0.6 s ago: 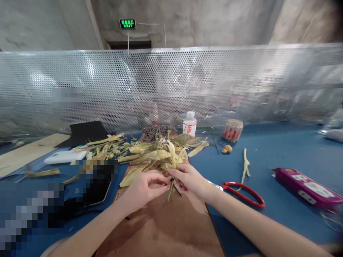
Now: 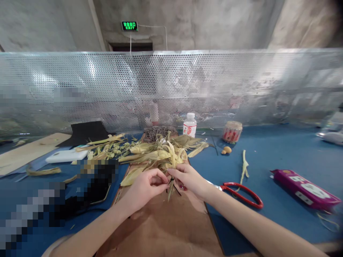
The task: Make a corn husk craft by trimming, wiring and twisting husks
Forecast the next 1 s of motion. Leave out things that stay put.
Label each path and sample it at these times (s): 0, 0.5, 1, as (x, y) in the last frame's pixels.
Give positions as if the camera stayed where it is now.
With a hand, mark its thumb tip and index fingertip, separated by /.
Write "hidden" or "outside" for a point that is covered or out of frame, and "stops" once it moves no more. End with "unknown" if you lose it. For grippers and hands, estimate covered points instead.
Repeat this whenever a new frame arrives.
left hand: (169, 186)/(168, 183) (165, 184)/(170, 185) (170, 194)/(171, 196)
right hand: (168, 169)/(174, 178) (167, 173)/(167, 178) (168, 185)/(171, 189)

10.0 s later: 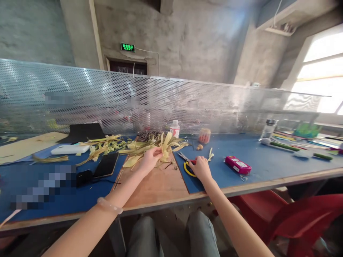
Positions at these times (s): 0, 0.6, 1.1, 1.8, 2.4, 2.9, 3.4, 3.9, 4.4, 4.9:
corn husk flower: (165, 150) (163, 148) (162, 150) (163, 150) (160, 154) (162, 153) (164, 152) (163, 153) (163, 154) (159, 155)
red and yellow scissors: (188, 162) (188, 162) (189, 154) (195, 165) stops
left hand: (165, 154)/(164, 152) (163, 151)/(163, 149) (162, 152)/(162, 150) (163, 156)/(164, 151) (159, 150)/(161, 148) (160, 151)/(161, 151) (163, 153)/(162, 152) (161, 152)/(161, 151) (160, 154)/(160, 153) (159, 156)/(156, 157)
right hand: (189, 162)/(195, 161) (190, 165)/(193, 163) (190, 159)/(195, 155) (164, 147)/(165, 153) (164, 153)/(160, 151) (164, 151)/(164, 152) (163, 150)/(166, 155) (163, 149)/(163, 154) stops

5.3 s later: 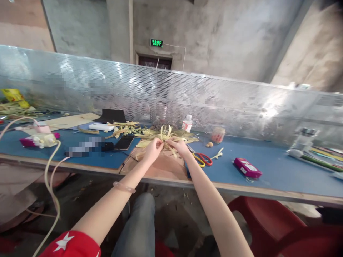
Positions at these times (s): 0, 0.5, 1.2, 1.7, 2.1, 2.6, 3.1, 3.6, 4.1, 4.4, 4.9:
left hand: (163, 144)/(162, 144) (162, 143)/(161, 143) (169, 148)/(169, 145) (168, 149)/(166, 144) (168, 149)/(166, 145) (167, 147)/(167, 144) (166, 145)/(167, 140) (164, 144)/(164, 139) (159, 138)/(161, 140) (163, 142)/(165, 141) (164, 143)/(165, 139)
right hand: (167, 140)/(168, 144) (165, 145)/(162, 142) (169, 147)/(162, 139) (171, 147)/(163, 139) (166, 144)/(164, 139) (167, 143)/(165, 138) (168, 140)/(166, 139) (168, 140)/(164, 139) (165, 142)/(161, 143) stops

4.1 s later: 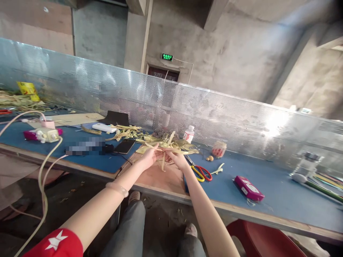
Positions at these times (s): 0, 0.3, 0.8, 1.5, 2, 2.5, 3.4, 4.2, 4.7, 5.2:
left hand: (161, 146)/(163, 148) (165, 150)/(166, 149) (165, 152)/(167, 147) (166, 154)/(166, 155) (167, 152)/(167, 152) (169, 151)/(169, 151) (170, 151)/(170, 145) (167, 149)/(169, 145) (165, 149)/(166, 146) (166, 152)/(166, 149)
right hand: (167, 151)/(163, 151) (166, 152)/(164, 151) (167, 151)/(164, 148) (169, 150)/(167, 148) (169, 149)/(168, 147) (171, 148)/(169, 146) (170, 153)/(168, 145) (169, 151)/(171, 143) (166, 153)/(162, 149) (167, 153)/(165, 152)

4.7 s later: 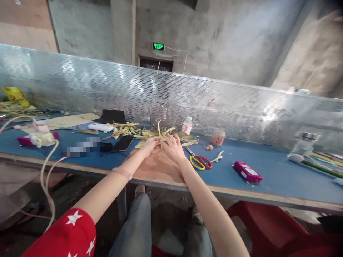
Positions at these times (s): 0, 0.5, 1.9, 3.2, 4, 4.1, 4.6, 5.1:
corn husk flower: (162, 138) (163, 140) (167, 143) (167, 144) (169, 142) stops
left hand: (163, 142)/(164, 140) (164, 145)/(164, 142) (167, 143)/(168, 139) (165, 143)/(164, 141) (168, 145)/(169, 143) stops
right hand: (165, 146)/(160, 142) (165, 146)/(163, 145) (170, 141)/(168, 141) (167, 142)/(166, 142) (171, 139)/(170, 141) (171, 140)/(169, 142) (171, 140)/(170, 142) (175, 137)/(173, 133)

